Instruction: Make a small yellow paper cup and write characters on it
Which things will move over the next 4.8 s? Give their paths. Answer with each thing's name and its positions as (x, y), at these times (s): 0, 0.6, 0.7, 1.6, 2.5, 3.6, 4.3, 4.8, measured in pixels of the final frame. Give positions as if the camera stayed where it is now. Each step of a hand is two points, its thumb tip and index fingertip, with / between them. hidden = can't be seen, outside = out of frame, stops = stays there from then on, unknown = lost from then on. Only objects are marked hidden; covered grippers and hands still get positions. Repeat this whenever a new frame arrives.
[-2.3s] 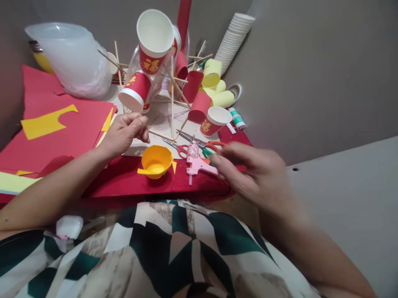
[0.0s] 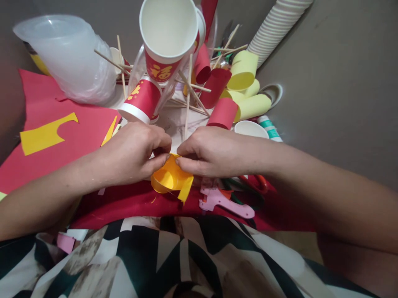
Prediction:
small yellow paper cup: (169, 175) (172, 176) (173, 179) (175, 178) (176, 183) (184, 161) (184, 162) (180, 165)
left hand: (163, 154)/(162, 162) (165, 157)/(169, 164) (165, 160)/(169, 167) (166, 159)/(166, 165) (172, 165)/(172, 174) (191, 176)/(194, 114) (190, 188)/(197, 138) (189, 178)/(198, 151)
right hand: (180, 163)/(196, 170) (182, 160)/(190, 167) (182, 161)/(187, 170) (187, 160)/(194, 168) (182, 167)/(186, 170) (213, 111)/(220, 128) (194, 145)/(208, 157) (208, 165)/(201, 162)

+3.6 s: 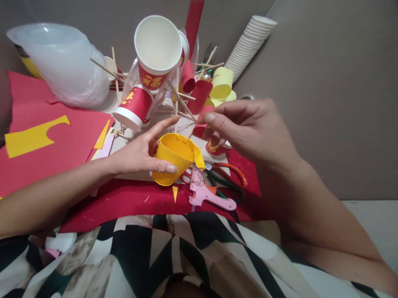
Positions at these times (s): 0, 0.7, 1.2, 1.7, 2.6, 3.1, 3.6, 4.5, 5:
small yellow paper cup: (173, 158) (174, 160) (171, 161) (176, 167) (177, 177) (179, 179) (178, 181) (179, 179) (179, 174)
left hand: (180, 171)/(182, 118) (179, 182)/(185, 139) (179, 173)/(186, 150) (180, 166)/(183, 136) (179, 177)/(170, 174) (177, 180)/(187, 166) (176, 181)/(179, 179) (183, 176)/(179, 182) (183, 173)/(178, 176)
right hand: (196, 116)/(202, 130) (182, 145)/(194, 155) (193, 161)/(188, 159) (191, 159)/(189, 158) (185, 170)/(190, 176) (190, 180)/(192, 186) (190, 179)/(204, 190) (189, 176)/(192, 186) (189, 170)/(185, 171)

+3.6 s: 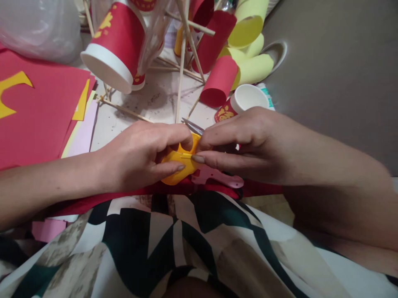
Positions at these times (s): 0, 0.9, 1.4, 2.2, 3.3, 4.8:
small yellow paper cup: (181, 161) (182, 157) (183, 152) (184, 149) (176, 145) (174, 144)
pink hot glue gun: (208, 175) (208, 175) (208, 175) (208, 175) (205, 165) (246, 173)
left hand: (178, 160)/(182, 158) (188, 154)/(183, 161) (188, 149)/(181, 154) (183, 156)/(189, 153) (177, 146)/(181, 130) (182, 136)/(190, 117)
right hand: (198, 158)/(216, 171) (197, 154)/(200, 166) (198, 144)/(192, 146) (197, 150)/(194, 158) (217, 180)/(220, 159) (213, 171)/(220, 169)

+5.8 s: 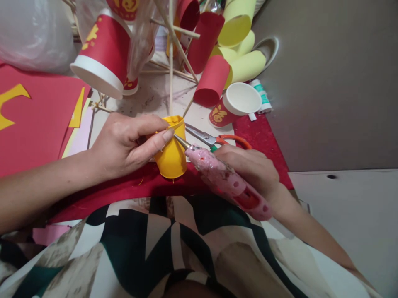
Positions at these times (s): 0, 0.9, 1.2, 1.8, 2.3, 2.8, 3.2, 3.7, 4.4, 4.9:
pink hot glue gun: (226, 180) (223, 181) (222, 182) (225, 177) (225, 180) (237, 180) (219, 163) (210, 167) stops
left hand: (171, 135)/(171, 142) (167, 134)/(158, 155) (164, 152)/(161, 154) (163, 150)/(158, 153) (162, 151)/(158, 154) (162, 150)/(157, 152) (160, 151)/(158, 149) (162, 153)/(160, 157) (165, 164)/(161, 173) (163, 165)/(160, 177)

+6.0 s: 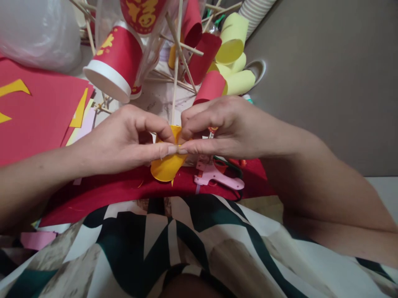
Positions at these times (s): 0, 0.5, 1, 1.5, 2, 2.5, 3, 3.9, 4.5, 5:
small yellow paper cup: (169, 156) (175, 160) (180, 160) (176, 169) (168, 181) (169, 185) (179, 159) (176, 145) (175, 143) (171, 141)
left hand: (178, 153)/(175, 155) (177, 146)/(168, 156) (175, 145)/(168, 153) (174, 157)/(182, 139) (174, 162)/(178, 159) (181, 174)/(175, 178) (177, 144)/(175, 146) (172, 165)/(174, 164) (183, 175)/(171, 163) (176, 156)/(168, 163)
right hand: (178, 153)/(184, 153) (225, 86)/(236, 125) (201, 144)/(201, 155) (184, 149)/(201, 166) (184, 175)/(185, 175) (187, 179)/(182, 177) (314, 52)/(312, 67) (193, 130)/(202, 137) (182, 127)/(192, 140) (183, 130)/(191, 140)

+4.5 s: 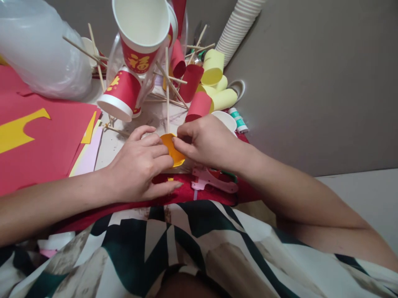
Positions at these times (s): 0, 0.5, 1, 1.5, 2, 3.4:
small yellow paper cup: (171, 152) (168, 151) (166, 155) (165, 176) stops
left hand: (179, 178)/(169, 169) (172, 163)/(166, 169) (169, 152)/(165, 158) (170, 162)/(167, 169) (169, 154)/(168, 163) (168, 163)/(170, 171)
right hand: (176, 139)/(185, 150) (178, 141)/(185, 149) (169, 131)/(189, 141) (174, 167)/(178, 172) (179, 164)/(186, 171) (189, 174)/(181, 174)

